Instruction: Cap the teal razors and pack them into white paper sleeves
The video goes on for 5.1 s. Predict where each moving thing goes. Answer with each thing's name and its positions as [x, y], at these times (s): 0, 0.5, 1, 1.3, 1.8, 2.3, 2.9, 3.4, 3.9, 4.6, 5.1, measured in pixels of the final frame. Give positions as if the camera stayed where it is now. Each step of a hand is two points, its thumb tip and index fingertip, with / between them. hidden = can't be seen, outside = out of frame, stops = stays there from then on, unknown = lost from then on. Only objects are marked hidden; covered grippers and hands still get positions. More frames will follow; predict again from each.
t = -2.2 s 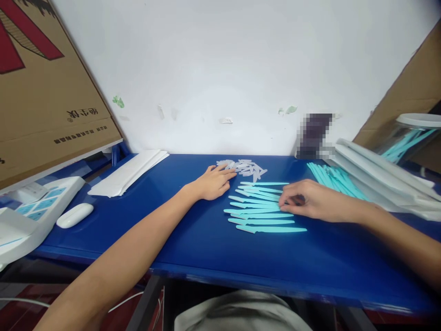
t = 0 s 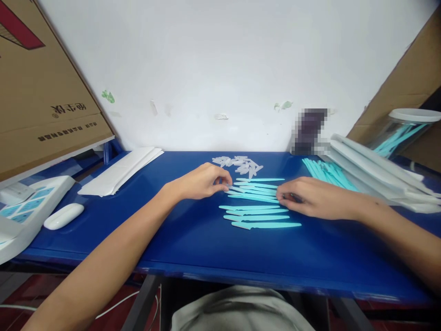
teal razor: [259, 198] [259, 196] [259, 192] [260, 190] [262, 188] [258, 190] [259, 191] [256, 190] [256, 190] [256, 190] hidden
teal razor: [252, 207] [252, 207] [252, 207] [252, 207] [252, 207] [252, 207] [252, 207] [252, 207] [255, 207] [258, 200] [254, 199]
clear razor cap: hidden hidden hidden hidden hidden hidden hidden hidden [224, 170] [216, 187] [216, 190]
left hand: [229, 189]/[231, 188] [226, 196]/[222, 194] [226, 191]/[224, 190] [226, 187]/[233, 185] [227, 185]/[230, 184] [236, 198]/[236, 195] [236, 187]/[237, 187] [222, 175]/[227, 168] [222, 174]/[224, 169] [211, 190]/[220, 186] [210, 188]/[221, 191]
right hand: [284, 204]/[293, 209] [281, 201]/[291, 206] [282, 195]/[292, 201] [283, 193]/[291, 198] [284, 191]/[292, 195] [278, 199]/[285, 205] [277, 195]/[284, 199] [274, 209]/[275, 208] [276, 207]/[286, 212] [284, 207]/[295, 211] [281, 198]/[280, 199]

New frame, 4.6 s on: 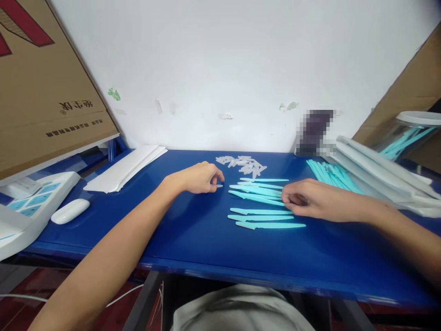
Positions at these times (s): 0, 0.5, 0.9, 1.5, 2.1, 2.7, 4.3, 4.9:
teal razor: [261, 211] [261, 211] [261, 211] [261, 211] [261, 211] [261, 211] [263, 201] [261, 203]
clear razor cap: [219, 186] [219, 189] [226, 195] [226, 195] [226, 194] [237, 194] hidden hidden
clear razor cap: hidden hidden hidden hidden hidden hidden [215, 180] [228, 198]
left hand: [214, 188]/[224, 185] [214, 187]/[224, 191] [223, 198]/[222, 198] [222, 199]/[220, 198] [222, 197]/[222, 198] [241, 200]/[235, 199] [209, 183]/[207, 188] [224, 201]/[227, 202]
right hand: [288, 208]/[299, 211] [285, 198]/[284, 200] [285, 197]/[289, 200] [285, 196]/[289, 199] [287, 197]/[289, 199] [285, 200]/[287, 203] [284, 208]/[294, 215] [283, 209]/[292, 214]

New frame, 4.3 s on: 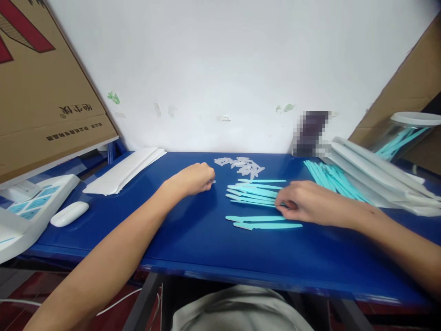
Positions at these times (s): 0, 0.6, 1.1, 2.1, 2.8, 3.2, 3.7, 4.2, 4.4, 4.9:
teal razor: [258, 219] [258, 219] [258, 219] [258, 219] [258, 219] [258, 219] [259, 216] [259, 207] stops
clear razor cap: [214, 182] [227, 199] [229, 200] [232, 199] [238, 202] [232, 204] hidden hidden hidden hidden
clear razor cap: hidden hidden hidden hidden hidden hidden [221, 165] [215, 192] [218, 201] [218, 190]
left hand: [207, 185]/[205, 190] [222, 203]/[225, 203] [224, 203]/[228, 205] [228, 203]/[228, 205] [236, 205]/[234, 209] [226, 173]/[227, 176] [219, 173]/[224, 161] [210, 195]/[213, 192] [210, 203]/[214, 202] [209, 191]/[213, 193]
right hand: [282, 209]/[291, 216] [281, 210]/[289, 215] [280, 210]/[287, 214] [282, 211]/[291, 216] [273, 208]/[279, 215] [274, 208]/[274, 208] [276, 217]/[277, 221] [278, 207]/[285, 215] [278, 208]/[281, 214] [276, 207]/[283, 212]

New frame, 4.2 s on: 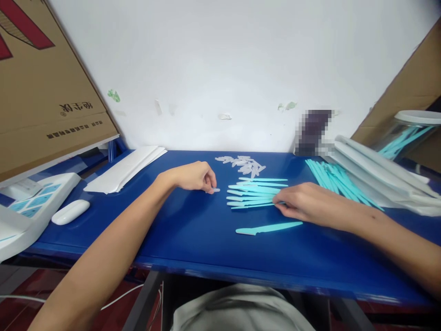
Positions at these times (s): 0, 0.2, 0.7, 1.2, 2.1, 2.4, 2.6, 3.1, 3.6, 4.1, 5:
teal razor: [269, 228] [269, 228] [269, 228] [269, 228] [269, 228] [269, 228] [269, 228] [269, 228] [269, 228] [267, 227] [268, 210]
clear razor cap: [216, 190] [219, 200] [218, 188] [215, 194] [228, 205] [230, 205] [231, 205] [231, 205] [241, 204] [231, 209] [231, 209]
clear razor cap: hidden hidden hidden hidden hidden hidden hidden hidden hidden [243, 171] [213, 180]
left hand: [211, 193]/[214, 191] [211, 202]/[215, 201] [209, 190]/[213, 191] [211, 197]/[207, 197] [224, 211]/[222, 213] [228, 211]/[225, 213] [227, 209]/[225, 212] [228, 209]/[226, 213] [242, 209]/[234, 209] [230, 179]/[244, 171] [206, 181]/[216, 184]
right hand: [280, 206]/[286, 214] [279, 207]/[283, 212] [277, 206]/[285, 211] [278, 205]/[284, 210] [279, 208]/[281, 213] [278, 207]/[282, 212] [279, 206]/[282, 211] [279, 204]/[281, 208] [273, 208]/[276, 211] [279, 230]/[281, 227] [283, 213]/[285, 215]

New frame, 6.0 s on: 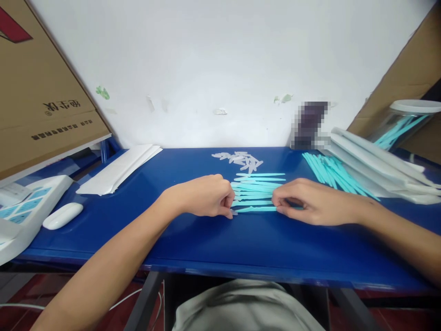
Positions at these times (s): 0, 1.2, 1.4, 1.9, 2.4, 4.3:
teal razor: [266, 209] [263, 196] [261, 194] hidden hidden hidden
clear razor cap: [234, 212] [239, 196] hidden hidden hidden hidden
left hand: [232, 217]/[225, 216] [242, 204]/[232, 199] [247, 196]/[240, 190] [251, 213]/[252, 175] [252, 214]/[252, 183] [393, 102]/[339, 151]
right hand: [286, 211]/[290, 215] [276, 203]/[283, 206] [273, 200]/[280, 205] [267, 209]/[261, 172] [263, 208]/[256, 179] unknown

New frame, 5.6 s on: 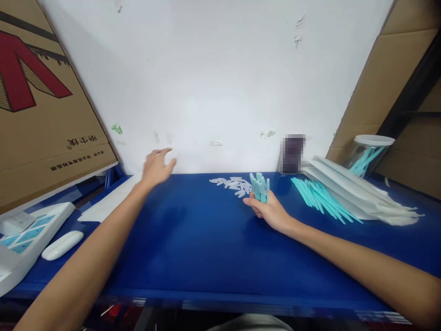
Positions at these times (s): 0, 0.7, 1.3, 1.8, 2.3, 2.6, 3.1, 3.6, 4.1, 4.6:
bunch of teal razors: [260, 188] [244, 207] [260, 178] [241, 188] [217, 170] hidden hidden hidden hidden hidden
white paper sleeve: [114, 200] [144, 184] [170, 171] [191, 182] [191, 177] [179, 172] [259, 155] [344, 150] [353, 179] [370, 184]
right hand: [243, 201]/[258, 207] [237, 214]/[255, 220] [254, 183]/[261, 193] [246, 196]/[238, 188] [180, 147]/[191, 154] [183, 164]/[176, 172] [259, 113]/[264, 117] [382, 147]/[364, 149] [384, 197]/[367, 185] [296, 172]/[304, 177]

